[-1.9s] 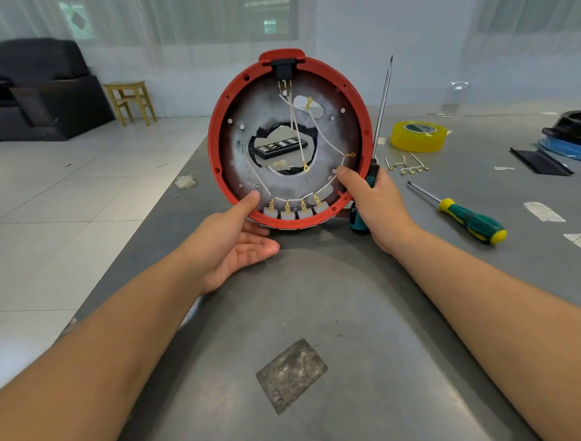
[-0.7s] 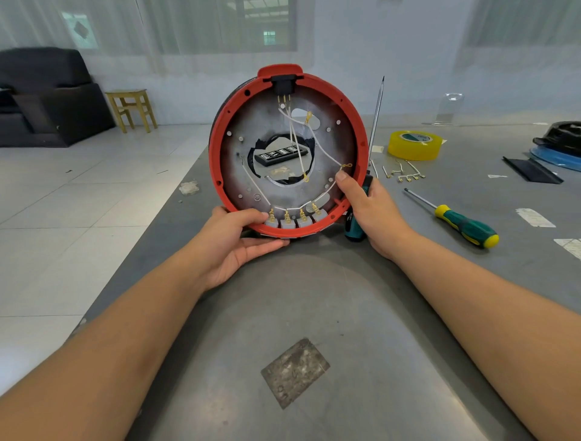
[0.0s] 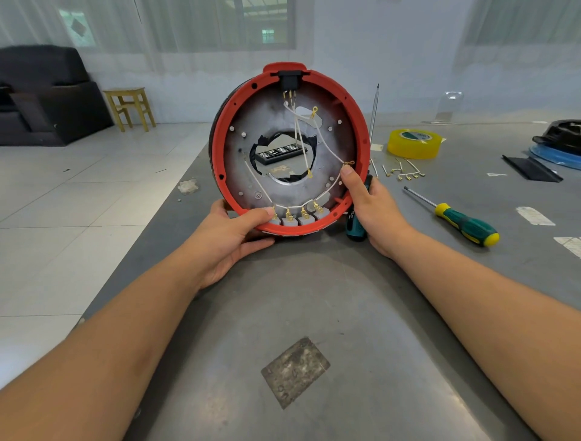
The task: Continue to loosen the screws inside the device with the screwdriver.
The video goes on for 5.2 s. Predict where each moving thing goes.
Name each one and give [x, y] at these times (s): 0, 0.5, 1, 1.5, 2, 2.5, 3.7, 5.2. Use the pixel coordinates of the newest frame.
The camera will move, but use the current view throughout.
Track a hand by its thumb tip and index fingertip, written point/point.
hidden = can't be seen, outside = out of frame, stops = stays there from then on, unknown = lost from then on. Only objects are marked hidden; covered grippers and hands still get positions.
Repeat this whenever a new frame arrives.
round red and black appliance housing: [290, 151] [288, 151] [276, 150] [264, 147] [268, 150] [277, 150] [274, 149] [272, 147]
long screwdriver with teal and black handle: [369, 166] [369, 166] [372, 169] [354, 225] [345, 231] [341, 231] [339, 230] [332, 244]
left hand: [274, 212]/[255, 200] [266, 216]/[265, 206] [261, 222]/[248, 198] [250, 222]/[239, 200] [249, 227]/[247, 207] [255, 226]/[247, 205] stops
right hand: [340, 164]/[333, 178] [339, 169]/[337, 186] [358, 180]/[358, 196] [368, 241]/[356, 219] [368, 240]/[352, 227] [359, 232]/[353, 240] [359, 238]/[346, 226] [348, 257]/[348, 249]

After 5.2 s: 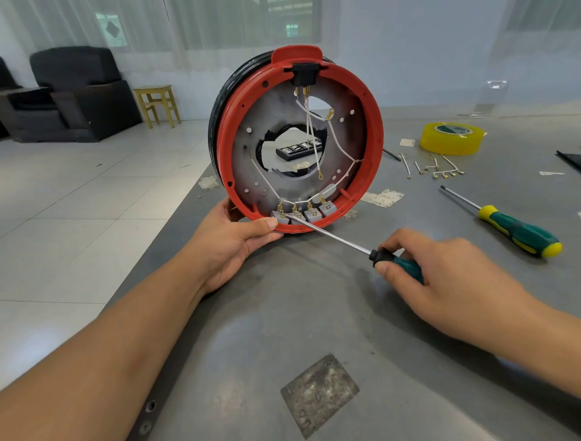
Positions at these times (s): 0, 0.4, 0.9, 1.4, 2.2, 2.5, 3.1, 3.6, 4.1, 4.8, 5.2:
round red and black appliance housing: [297, 141] [286, 138] [270, 128] [290, 138] [281, 136] [287, 138] [292, 138] [289, 139] [298, 141] [304, 142] [304, 140]
long screwdriver with teal and black handle: [362, 249] [353, 249] [349, 239] [363, 241] [348, 241] [371, 232] [369, 245] [364, 245] [371, 242] [377, 235] [377, 235]
left hand: [277, 225]/[266, 203] [271, 221]/[262, 203] [271, 214]/[264, 202] [278, 219]/[267, 203] [275, 216]/[264, 202] [275, 214]/[264, 195] [265, 205]/[261, 193] [270, 206]/[248, 189] [275, 216]/[248, 188] [277, 218]/[264, 189] [277, 218]/[266, 192]
right hand: [381, 266]/[381, 255] [368, 268]/[371, 258] [365, 258]/[369, 249] [382, 254]/[379, 246] [366, 258]/[368, 252] [391, 251]/[388, 243] [388, 263]/[381, 251] [382, 263]/[377, 249] [390, 257]/[384, 247] [396, 239]/[389, 241] [394, 237]/[389, 241]

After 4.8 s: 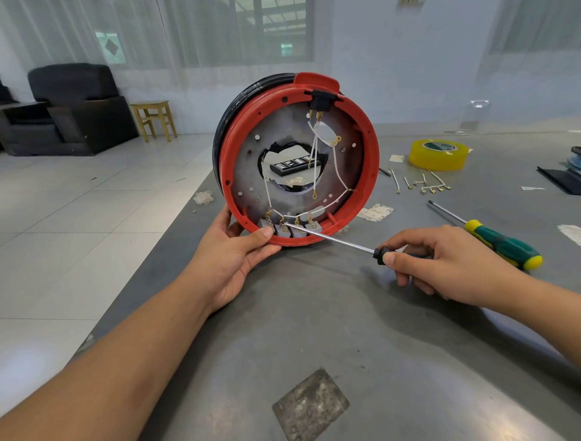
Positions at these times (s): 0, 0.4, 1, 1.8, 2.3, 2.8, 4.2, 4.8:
left hand: [271, 233]/[258, 205] [270, 233]/[260, 207] [274, 232]/[261, 206] [273, 239]/[266, 214] [273, 239]/[265, 214] [272, 239]/[263, 211] [271, 232]/[255, 205] [272, 234]/[258, 207]
right hand: [385, 253]/[378, 256] [383, 251]/[379, 255] [382, 259]/[376, 252] [396, 257]/[385, 256] [395, 266]/[384, 257] [391, 264]/[384, 259] [394, 263]/[389, 256] [380, 271]/[379, 265]

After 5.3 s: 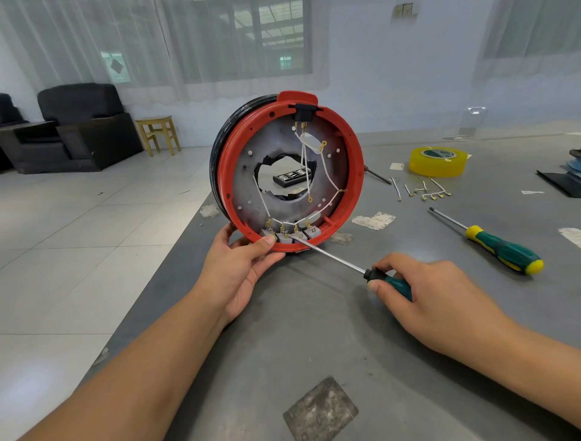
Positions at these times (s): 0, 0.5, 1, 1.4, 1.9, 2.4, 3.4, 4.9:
round red and black appliance housing: [288, 173] [285, 171] [294, 171] [297, 172] [293, 172] [292, 173] [285, 171] [272, 163]
long screwdriver with teal and black handle: [359, 269] [359, 264] [367, 263] [367, 260] [364, 261] [367, 258] [359, 259] [334, 250]
left hand: [275, 242]/[256, 221] [272, 240]/[253, 221] [275, 241]/[263, 218] [276, 241]/[265, 218] [273, 240]/[262, 220] [275, 240]/[261, 217] [273, 236]/[257, 214] [269, 224]/[251, 210]
right hand: [375, 283]/[373, 271] [376, 277]/[374, 269] [381, 268]/[381, 274] [380, 263]/[380, 274] [379, 266]/[380, 269] [384, 273]/[379, 253] [373, 267]/[371, 256] [347, 257]/[341, 258]

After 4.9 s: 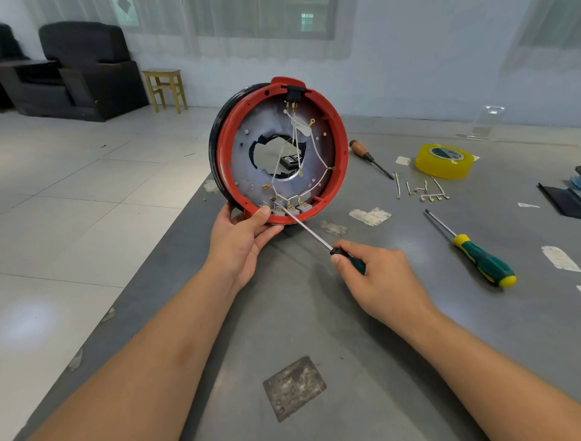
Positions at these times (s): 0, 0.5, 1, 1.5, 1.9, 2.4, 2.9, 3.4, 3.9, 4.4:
round red and black appliance housing: [279, 152] [285, 154] [290, 156] [297, 159] [296, 160] [292, 158] [289, 157] [294, 158] [289, 157] [295, 158]
long screwdriver with teal and black handle: [327, 245] [338, 246] [350, 246] [352, 245] [356, 243] [349, 246] [350, 245] [353, 246] stops
left hand: [269, 211]/[253, 195] [268, 211]/[252, 193] [258, 199]/[252, 187] [273, 214]/[260, 193] [275, 217]/[261, 196] [273, 216]/[260, 198] [271, 215]/[265, 202] stops
right hand: [338, 253]/[333, 252] [352, 255]/[345, 251] [364, 256]/[355, 248] [363, 250]/[357, 251] [366, 244]/[356, 249] [360, 252]/[356, 252] [362, 250]/[357, 247] [365, 249]/[354, 245] [369, 251]/[361, 241] [370, 252]/[360, 238]

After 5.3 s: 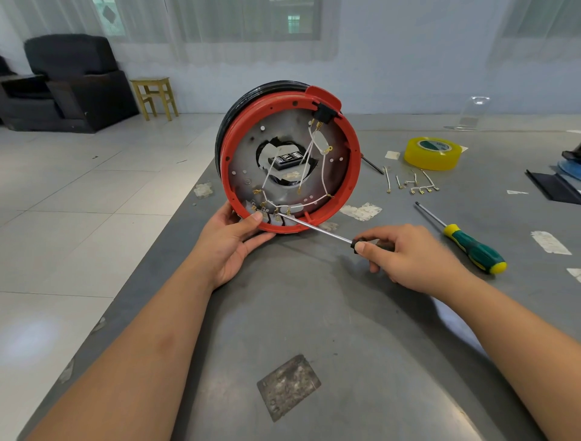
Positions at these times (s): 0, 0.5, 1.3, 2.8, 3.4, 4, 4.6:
round red and black appliance housing: [288, 157] [284, 156] [280, 157] [262, 152] [286, 159] [278, 157] [279, 157]
long screwdriver with teal and black handle: [346, 240] [343, 239] [343, 241] [322, 242] [344, 243] [340, 237] [337, 239]
left hand: [262, 218]/[259, 205] [260, 215]/[256, 203] [260, 213]/[252, 198] [253, 212]/[244, 203] [261, 216]/[252, 200] stops
right hand: [357, 241]/[353, 246] [354, 243]/[349, 238] [354, 244]/[348, 242] [332, 248]/[334, 250] [354, 244]/[344, 246] [353, 245]/[349, 231] [347, 247]/[344, 238]

